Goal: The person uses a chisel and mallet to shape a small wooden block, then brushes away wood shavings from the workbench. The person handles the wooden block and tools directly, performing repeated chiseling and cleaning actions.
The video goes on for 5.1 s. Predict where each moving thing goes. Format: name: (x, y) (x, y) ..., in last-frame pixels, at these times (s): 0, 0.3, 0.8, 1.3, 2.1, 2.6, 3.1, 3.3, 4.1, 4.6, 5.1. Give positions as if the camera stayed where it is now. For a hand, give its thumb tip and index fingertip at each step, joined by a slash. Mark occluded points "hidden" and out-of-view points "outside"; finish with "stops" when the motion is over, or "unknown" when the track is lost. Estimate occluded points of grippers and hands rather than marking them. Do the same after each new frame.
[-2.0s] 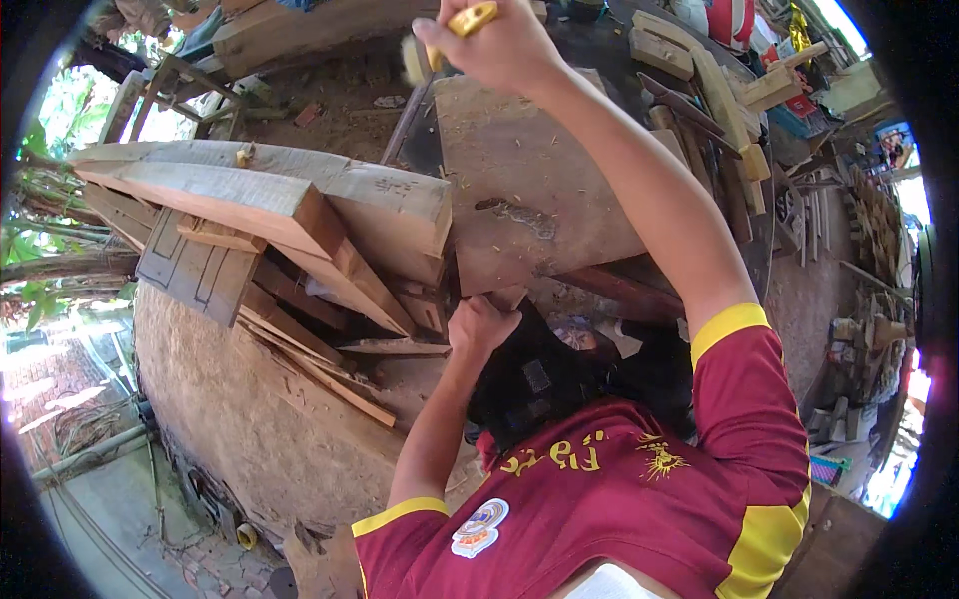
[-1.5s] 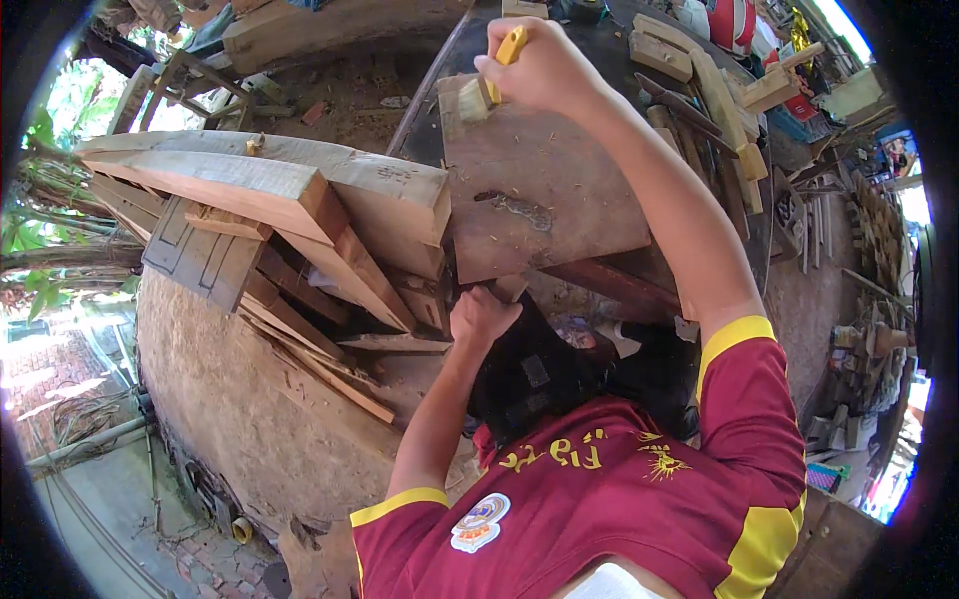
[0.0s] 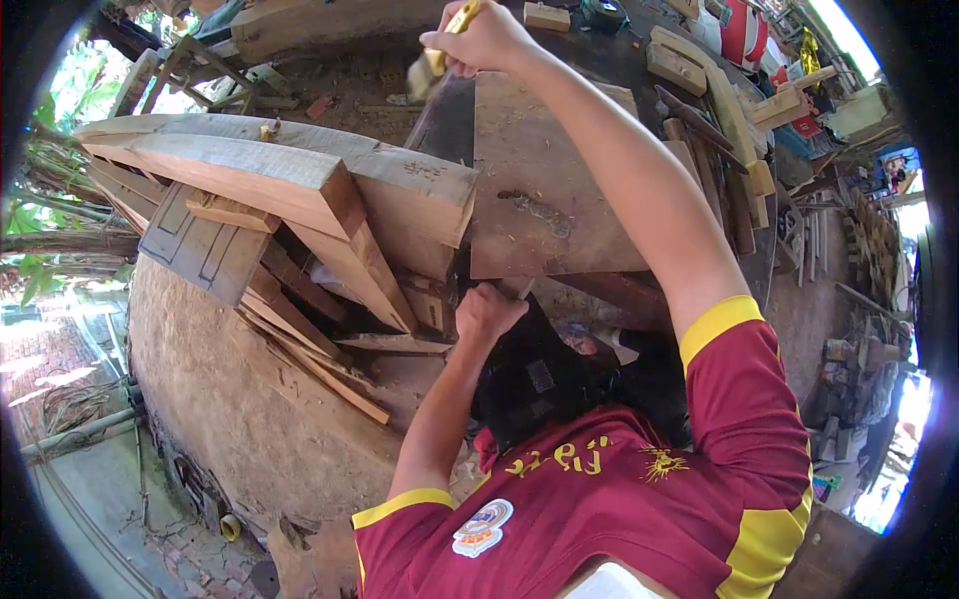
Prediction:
yellow-handled paintbrush: (445, 48) (463, 55) (468, 90) (534, 165) (551, 146) (551, 233) (585, 169) (587, 195) (598, 105) (596, 155) (600, 59)
right hand: (438, 36)/(460, 42) (448, 34)/(473, 43) (461, 90)/(467, 85) (534, 157)/(529, 150) (548, 154)/(545, 141) (554, 220)/(550, 214) (588, 176)/(588, 163) (598, 191)/(593, 180) (585, 105)/(588, 112) (541, 108)/(570, 137) (584, 34)/(598, 73)

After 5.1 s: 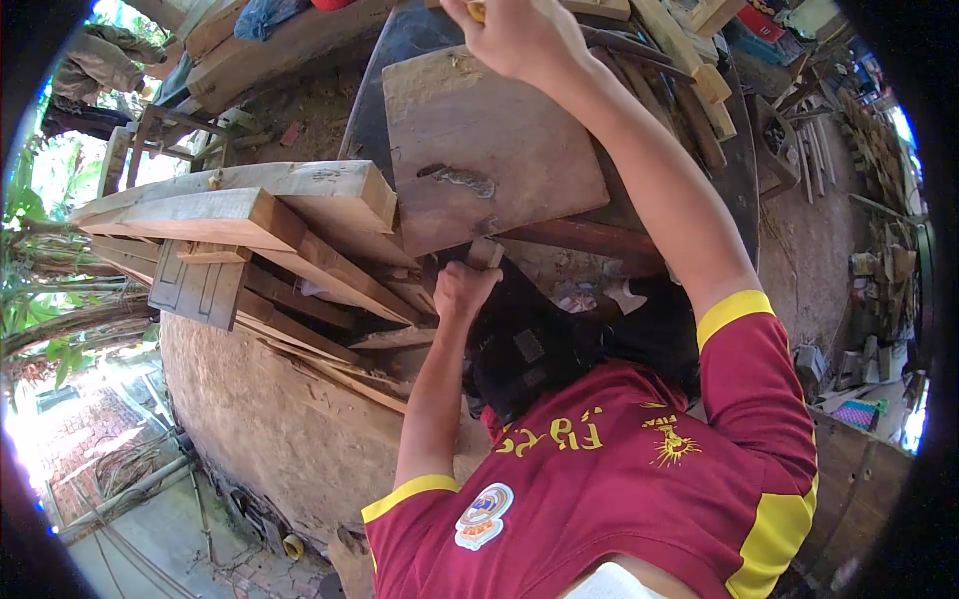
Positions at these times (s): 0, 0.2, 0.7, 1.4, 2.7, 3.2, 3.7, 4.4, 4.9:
yellow-handled paintbrush: (479, 13) (434, 22) (412, 18) (382, 28) (341, 50) (658, 148) (760, 234) (761, 171) outside
small wooden block: (482, 258) (482, 257) (481, 256) (482, 257) (469, 262) (453, 258) (470, 263) (480, 265) (479, 263)
left hand: (495, 275)/(464, 277) (495, 274)/(466, 277) (494, 273)/(464, 275) (494, 274)/(466, 276) (487, 276)/(459, 281) (470, 274)/(447, 267) (485, 278)/(450, 279) (488, 279)/(461, 278) (491, 279)/(462, 279)
right hand: outside/(487, 28) (404, 14)/(438, 38) outside/(421, 17) (353, 3)/(378, 40) (314, 78)/(335, 67) (589, 171)/(569, 158) (727, 254)/(719, 240) (704, 186)/(697, 163) (485, 5)/(498, 5)

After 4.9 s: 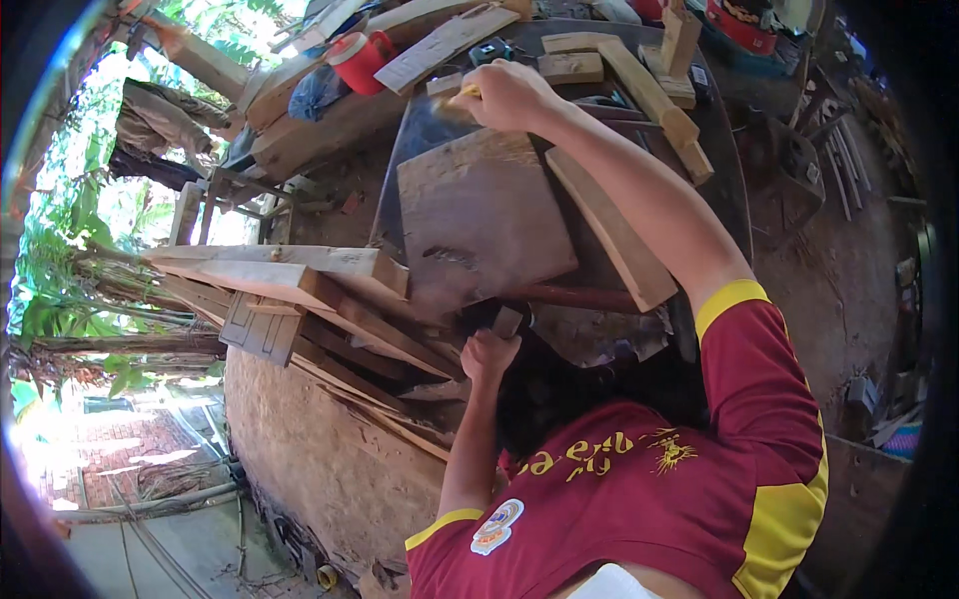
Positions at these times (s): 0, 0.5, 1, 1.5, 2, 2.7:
yellow-handled paintbrush: (458, 99) (417, 192) (467, 129) (498, 82) (659, 196) (692, 216)
small wooden block: (503, 325) (508, 321) (509, 320) (506, 319) (500, 319) (537, 393)
left hand: (513, 339)/(490, 339) (516, 333)/(493, 333) (518, 332)/(492, 330) (515, 333)/(490, 331) (514, 334)/(483, 331) (584, 409)/(562, 341)
right hand: (463, 106)/(477, 102) (418, 151)/(433, 150) (488, 110)/(493, 105) (510, 98)/(518, 92) (667, 226)/(666, 202) (583, 419)/(582, 352)

